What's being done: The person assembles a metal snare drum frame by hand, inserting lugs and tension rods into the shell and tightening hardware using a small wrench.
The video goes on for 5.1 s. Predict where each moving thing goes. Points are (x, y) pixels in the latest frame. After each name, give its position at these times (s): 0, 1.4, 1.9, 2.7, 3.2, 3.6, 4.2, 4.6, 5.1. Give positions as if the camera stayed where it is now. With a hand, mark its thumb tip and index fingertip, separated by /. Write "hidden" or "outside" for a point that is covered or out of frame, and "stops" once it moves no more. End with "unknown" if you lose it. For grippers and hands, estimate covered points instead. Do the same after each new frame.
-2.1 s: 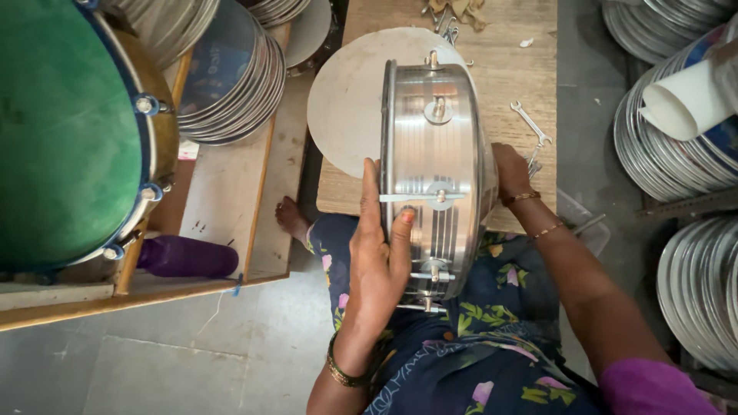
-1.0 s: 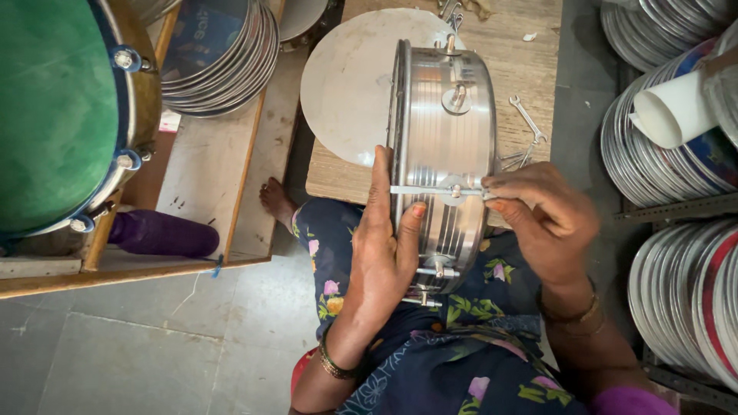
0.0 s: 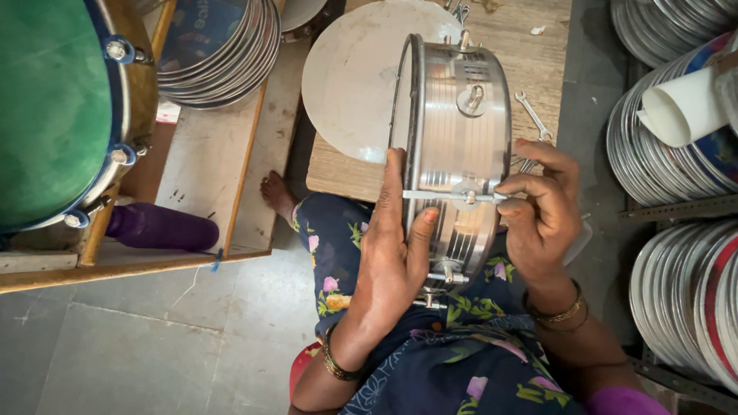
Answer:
small metal nut: (500, 198) (494, 194) (499, 204) (501, 194) (491, 195) (498, 195) (495, 201) (491, 205) (487, 209)
right hand: (503, 204)/(503, 186) (541, 375)/(533, 355) (507, 368)/(516, 353) (499, 208)/(509, 187) (488, 204)/(499, 185) (565, 247)/(512, 182) (565, 255)/(506, 187) (550, 262)/(506, 196) (556, 270)/(513, 198)

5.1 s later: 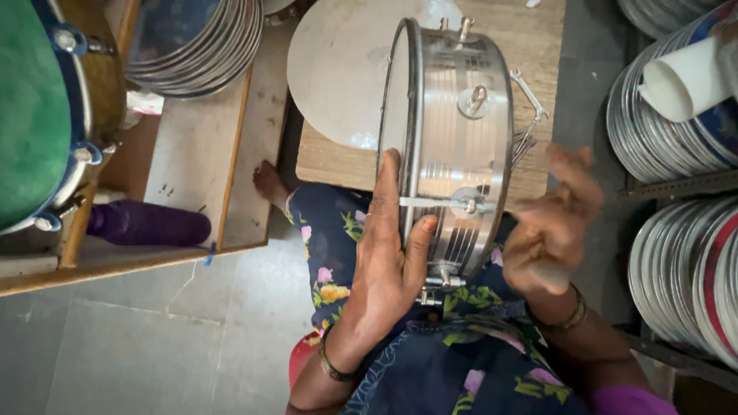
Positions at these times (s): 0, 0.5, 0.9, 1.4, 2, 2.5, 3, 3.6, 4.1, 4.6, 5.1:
steel drum shell with head and rim: (447, 154) (448, 156) (449, 153) (447, 156) (447, 160) (446, 156) (444, 167) (432, 181) (393, 202) (373, 208) (416, 187)
left hand: (427, 217)/(383, 158) (428, 219)/(384, 159) (431, 218)/(388, 157) (432, 219)/(389, 159) (433, 222)/(391, 160) (431, 220)/(390, 160) (423, 218)/(372, 148) (402, 179)/(385, 123) (343, 227)/(328, 182) (304, 252)/(285, 213) (373, 279)/(358, 240)
right hand: (553, 271)/(508, 194) (552, 268)/(506, 193) (517, 251)/(495, 193) (479, 224)/(494, 201) (480, 229)/(493, 199) (473, 211)/(489, 199) (466, 208)/(482, 197) (434, 263)/(443, 242) (472, 157)/(451, 151) (446, 149)/(416, 147) (474, 86)/(444, 95)

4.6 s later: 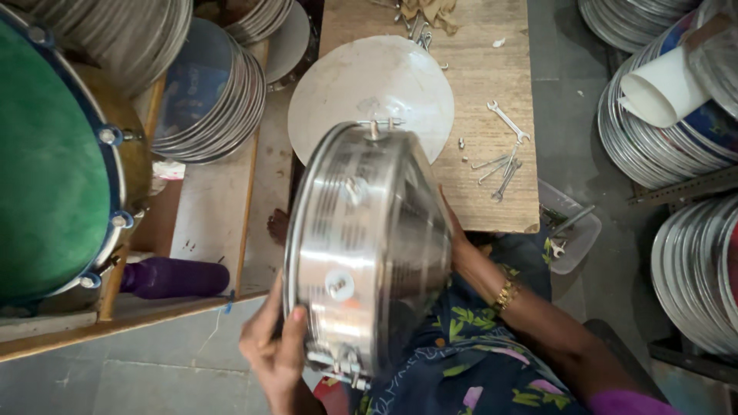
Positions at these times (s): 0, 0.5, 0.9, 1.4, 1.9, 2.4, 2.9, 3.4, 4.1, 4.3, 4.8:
steel drum shell with head and rim: (367, 251) (404, 227) (395, 215) (388, 200) (384, 201) (390, 218) (389, 207) (389, 204) (386, 205) (385, 206) (396, 193)
hooked metal tension rod: hidden hidden hidden hidden hidden (482, 144) (323, 250) (344, 248) (363, 229) (364, 234) (375, 229)
left hand: (298, 305)/(280, 270) (364, 324)/(349, 286) (358, 292)/(341, 258) (354, 279)/(338, 249) (356, 262)/(338, 227) (367, 265)/(335, 218) (371, 256)/(341, 213) (376, 250)/(359, 225) (357, 246)/(312, 204) (352, 252)/(307, 209) (364, 246)/(316, 205)
right hand: (435, 184)/(409, 184) (450, 124)/(427, 134) (452, 135)/(442, 134) (528, 172)/(527, 164) (484, 166)/(479, 166) (489, 147)/(487, 96) (343, 258)/(296, 235) (379, 255)/(331, 237) (438, 191)/(421, 158) (509, 106)/(509, 99) (461, 167)/(469, 161)

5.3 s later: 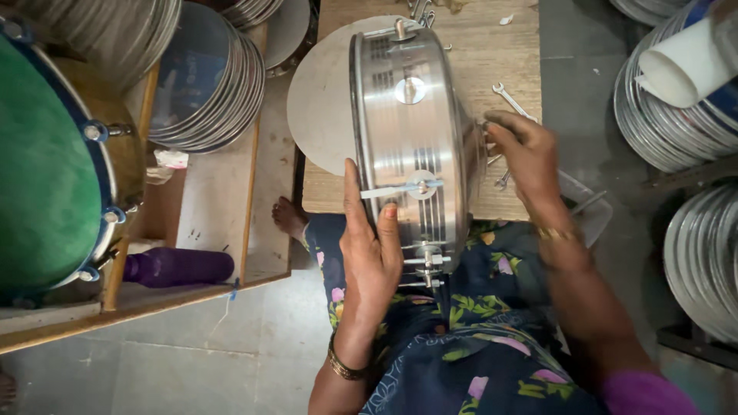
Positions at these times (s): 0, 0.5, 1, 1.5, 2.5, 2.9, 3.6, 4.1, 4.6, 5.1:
hooked metal tension rod: (400, 189) (416, 193) (420, 198) stops
small metal nut: (484, 127) (464, 188) (460, 192) (465, 191) (459, 197) (454, 199) (463, 198) (455, 201) stops
left hand: (386, 206)/(341, 163) (401, 211)/(358, 169) (406, 214)/(362, 173) (406, 216)/(363, 173) (403, 217)/(363, 172) (402, 217)/(348, 173) (412, 220)/(375, 206) (407, 223)/(376, 206) (407, 224)/(357, 185) (411, 225)/(378, 214)
right hand: (494, 129)/(489, 114) (469, 186)/(465, 175) (465, 192)/(468, 177) (479, 184)/(482, 175) (460, 203)/(470, 182) (460, 205)/(468, 188) (466, 197)/(478, 189) (463, 216)/(468, 185) (470, 203)/(473, 190) (463, 205)/(469, 189)

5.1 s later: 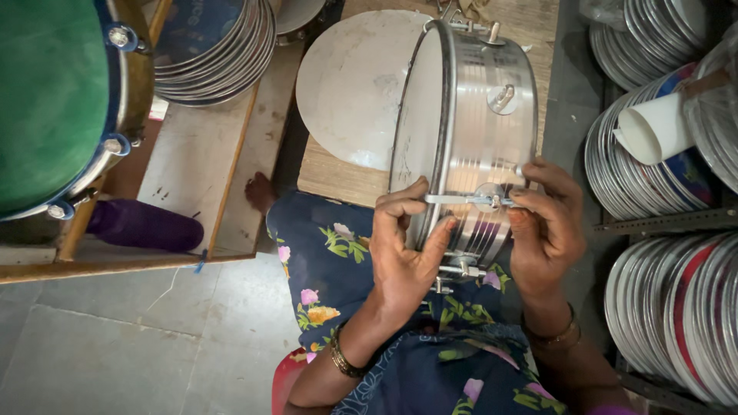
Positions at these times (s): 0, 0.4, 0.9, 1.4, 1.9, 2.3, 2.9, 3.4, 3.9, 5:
steel drum shell with head and rim: (466, 145) (466, 143) (456, 144) (451, 141) (457, 141) (467, 145) (474, 150) (467, 151) stops
small metal nut: (507, 202) (508, 199) (502, 199) (499, 189) (502, 194) (506, 202) (504, 207) (498, 199) (494, 204) (499, 209)
left hand: (448, 220)/(419, 202) (445, 220)/(419, 197) (439, 221)/(408, 176) (437, 219)/(408, 181) (438, 219)/(410, 179) (441, 221)/(419, 181) (437, 222)/(418, 179) (431, 219)/(412, 176) (430, 222)/(407, 182) (434, 225)/(414, 187)
right hand: (508, 210)/(515, 196) (509, 207)/(516, 193) (498, 210)/(506, 191) (500, 197)/(504, 181) (503, 205)/(507, 186) (508, 206)/(515, 192) (505, 222)/(512, 209) (515, 194)/(570, 147) (504, 175)/(557, 133) (499, 219)/(507, 206)

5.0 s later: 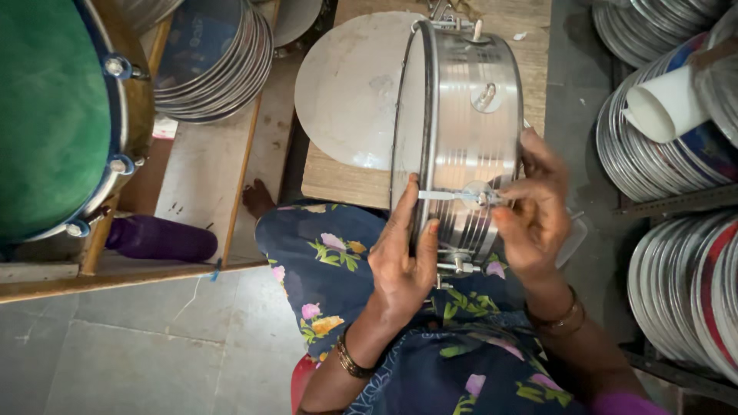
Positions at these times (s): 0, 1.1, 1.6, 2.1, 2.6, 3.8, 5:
steel drum shell with head and rim: (459, 145) (459, 146) (460, 147) (462, 147) (463, 148) (465, 160) (456, 172)
hooked metal tension rod: (457, 196) (454, 197) (454, 197) (457, 198) (455, 197) (455, 236) (440, 256)
small metal nut: (494, 198) (489, 198) (488, 200) (493, 201) (491, 201) (474, 239) (457, 262)
left hand: (431, 219)/(407, 183) (428, 218)/(404, 183) (427, 219)/(403, 184) (430, 218)/(405, 183) (431, 219)/(408, 182) (441, 177)/(417, 119) (432, 177)/(403, 120)
right hand: (494, 208)/(501, 194) (498, 203)/(496, 192) (490, 206)/(497, 198) (498, 218)/(495, 189) (479, 206)/(491, 195) (464, 237)/(475, 230) (447, 269)/(459, 257)

